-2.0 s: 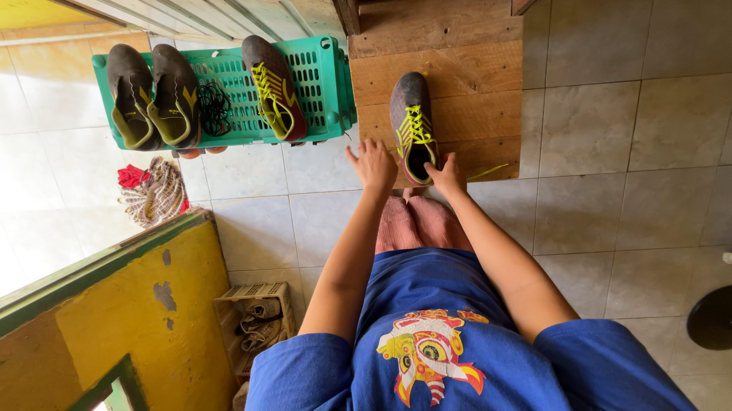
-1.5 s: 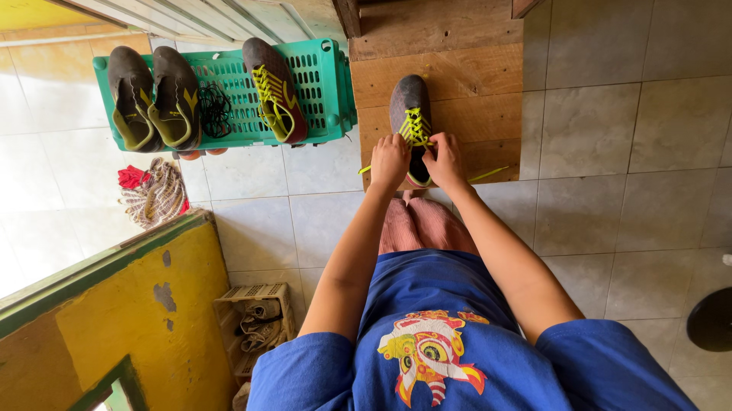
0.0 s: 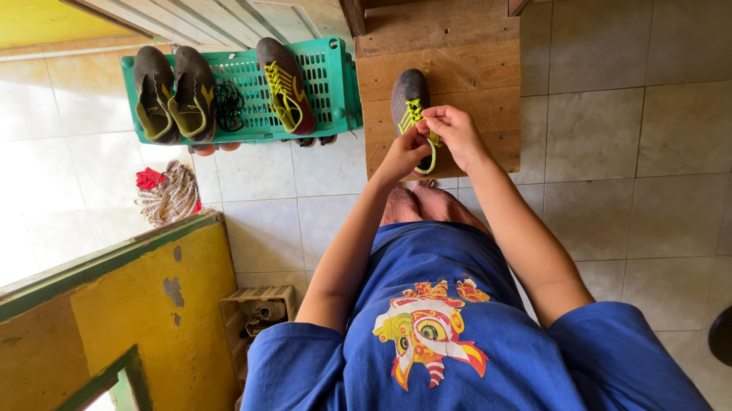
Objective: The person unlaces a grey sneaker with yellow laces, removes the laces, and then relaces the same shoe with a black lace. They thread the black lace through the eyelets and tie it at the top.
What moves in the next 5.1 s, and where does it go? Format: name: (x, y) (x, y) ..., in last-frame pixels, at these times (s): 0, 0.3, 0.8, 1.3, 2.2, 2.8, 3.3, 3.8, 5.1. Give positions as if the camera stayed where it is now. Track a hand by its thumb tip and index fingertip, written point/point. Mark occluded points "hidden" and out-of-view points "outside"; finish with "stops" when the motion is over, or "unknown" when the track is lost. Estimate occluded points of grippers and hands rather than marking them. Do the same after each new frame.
grey sneaker with yellow laces: (412, 116) (414, 118) (413, 122) (412, 125) (412, 124) (280, 119) (239, 113) (262, 96) (265, 93)
grey and maroon sneaker with yellow laces: (285, 86) (285, 86) (285, 86) (285, 86) (285, 86) (285, 86) (227, 87) (223, 76) (102, 45)
left hand: (428, 146)/(427, 141) (420, 146)/(423, 143) (401, 155)/(396, 150) (405, 154)/(387, 137) (419, 170)/(404, 165) (274, 172)/(258, 163) (189, 147)/(187, 143) (214, 130)/(206, 118) (139, 134)/(144, 129)
right hand: (430, 120)/(425, 115) (439, 131)/(442, 124) (420, 160)/(420, 156) (433, 156)/(436, 156) (428, 160)/(438, 156) (286, 162)/(296, 154) (252, 126)/(269, 122) (257, 128)/(270, 125) (168, 108)/(170, 104)

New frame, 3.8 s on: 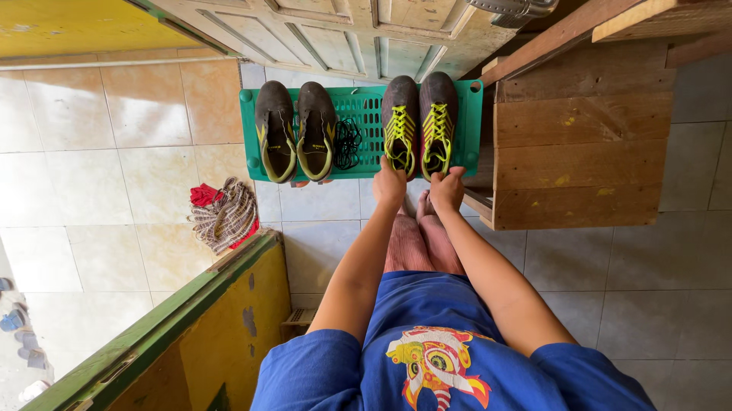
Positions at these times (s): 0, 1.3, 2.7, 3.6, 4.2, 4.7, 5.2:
dark grey sneaker with green lining: (316, 130) (316, 130) (314, 122) (395, 137) (604, 192) (641, 192) (659, 197)
black shoelace: (347, 144) (351, 139) (349, 153) (426, 172) (559, 207) (578, 197) (576, 196)
left hand: (397, 171)/(381, 157) (323, 173)/(322, 167) (311, 161)/(307, 168) (383, 179)/(375, 171) (561, 225)/(555, 213) (603, 221)/(594, 211) (608, 220)/(598, 211)
right hand: (440, 172)/(453, 170) (335, 142)/(338, 138) (318, 154)/(333, 152) (409, 177)/(417, 170) (598, 227)/(604, 221) (617, 216)/(623, 212) (619, 213)/(620, 208)

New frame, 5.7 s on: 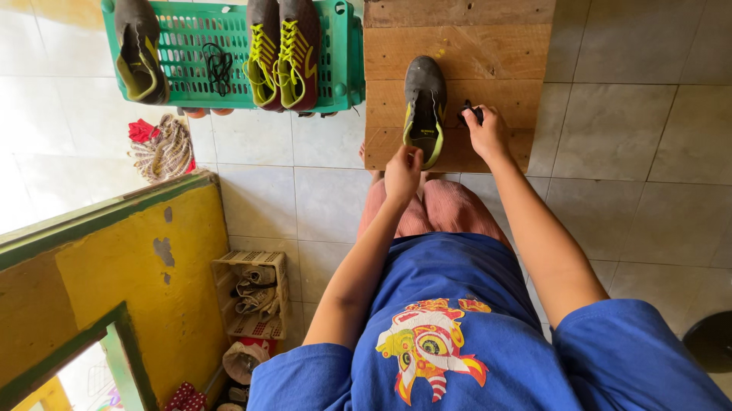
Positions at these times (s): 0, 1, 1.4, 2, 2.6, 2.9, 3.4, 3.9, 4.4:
dark grey sneaker with green lining: (424, 112) (415, 88) stops
black shoelace: (470, 114) (457, 98) (456, 92) (469, 80) (492, 67) (480, 66) (469, 71) (472, 67) (472, 74)
left hand: (420, 151)/(416, 152) (432, 84)/(432, 82) (422, 72)/(423, 72) (442, 76)/(445, 74) (472, 118)/(471, 112) (485, 117)/(483, 112) (448, 46)/(461, 52) (465, 119)/(466, 128) (434, 152)/(432, 154)
right hand: (466, 112)/(470, 114) (468, 103)/(472, 93) (474, 92)/(484, 86) (492, 67)/(496, 69) (511, 47)/(508, 53) (502, 56)/(500, 62) (484, 111)/(475, 116) (491, 95)/(481, 92) (473, 130)/(488, 103)

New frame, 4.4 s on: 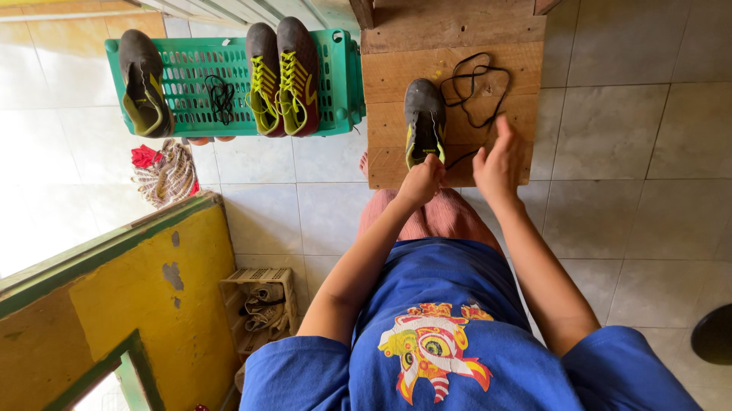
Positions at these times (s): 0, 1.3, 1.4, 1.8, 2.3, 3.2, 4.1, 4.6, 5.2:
dark grey sneaker with green lining: (424, 123) (414, 106) (412, 106) (415, 108) (415, 114) (421, 117) (414, 111) (410, 113) (409, 122)
black shoelace: (476, 94) (467, 70) (466, 68) (469, 74) (468, 82) (471, 86) (476, 90) stops
left hand: (442, 170)/(440, 172) (422, 118)/(422, 112) (422, 118)/(422, 112) (425, 117)/(424, 110) (426, 121)/(425, 115) (425, 120)/(424, 117) (419, 113)/(414, 105) (406, 123)/(401, 111) (405, 123)/(403, 113)
right hand: (481, 149)/(495, 124) (440, 104)/(440, 103) (440, 105)/(439, 102) (442, 107)/(442, 107) (440, 118)/(435, 109) (440, 127)/(440, 123) (422, 116)/(423, 107) (418, 117)/(420, 117) (414, 123)/(412, 124)

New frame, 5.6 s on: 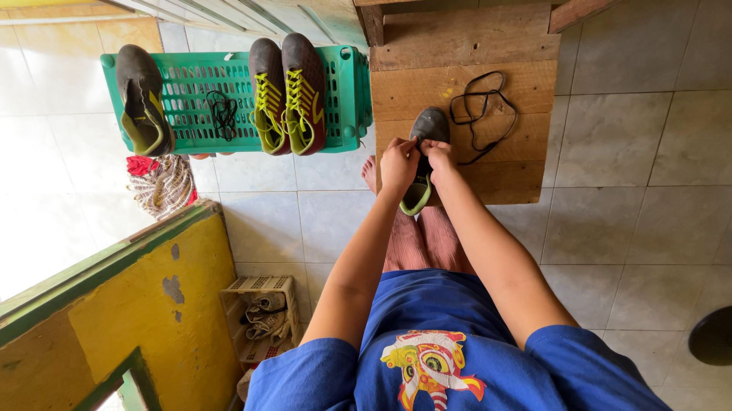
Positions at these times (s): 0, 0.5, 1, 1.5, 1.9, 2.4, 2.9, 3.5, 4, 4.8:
dark grey sneaker with green lining: (423, 161) (423, 159) (428, 156) (432, 155) (434, 154) stops
left hand: (415, 147)/(416, 140) (415, 133)/(409, 137) (411, 129)/(407, 132) (415, 126)/(411, 126) (420, 133)/(414, 130) (415, 128)/(410, 122) (418, 134)/(410, 130) (418, 132)/(415, 125) (413, 130)/(408, 122) (416, 130)/(412, 129)
right hand: (420, 137)/(419, 138) (421, 143)/(431, 141) (430, 159)/(443, 152) (436, 157)/(446, 153) (434, 157)/(446, 153) (436, 157)/(447, 153) stops

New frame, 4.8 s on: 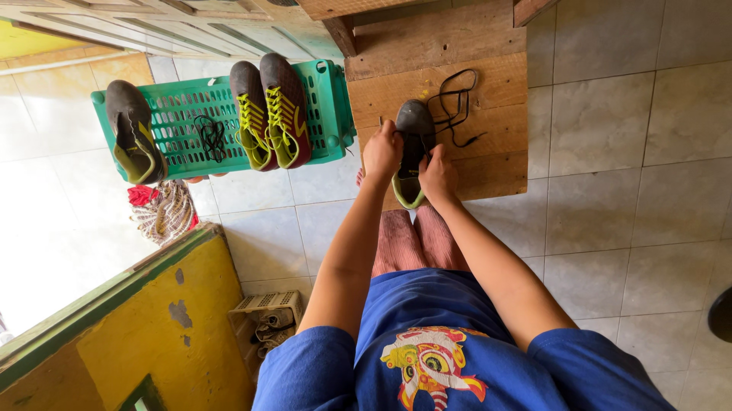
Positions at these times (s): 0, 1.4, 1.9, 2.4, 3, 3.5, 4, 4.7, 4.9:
dark grey sneaker with green lining: (412, 153) (410, 154) (410, 154) (409, 153) (410, 154) (408, 187) stops
black shoelace: (455, 107) (450, 110) (451, 110) (450, 110) (444, 109) (436, 115) (442, 164) (417, 227) (415, 228)
left hand: (396, 133)/(392, 131) (392, 130)/(390, 125) (400, 133)/(396, 133) (395, 136)/(395, 130) (373, 131)/(364, 125) (344, 184)/(356, 172) (379, 164)/(381, 156) (406, 213)/(409, 206) (404, 211)/(405, 211)
right hand: (423, 157)/(432, 153) (422, 156)/(431, 153) (424, 157)/(433, 153) (422, 157)/(431, 152) (420, 154)/(433, 157) (459, 131)/(468, 133) (486, 143)/(491, 137) (415, 202)/(413, 194) (415, 204)/(414, 196)

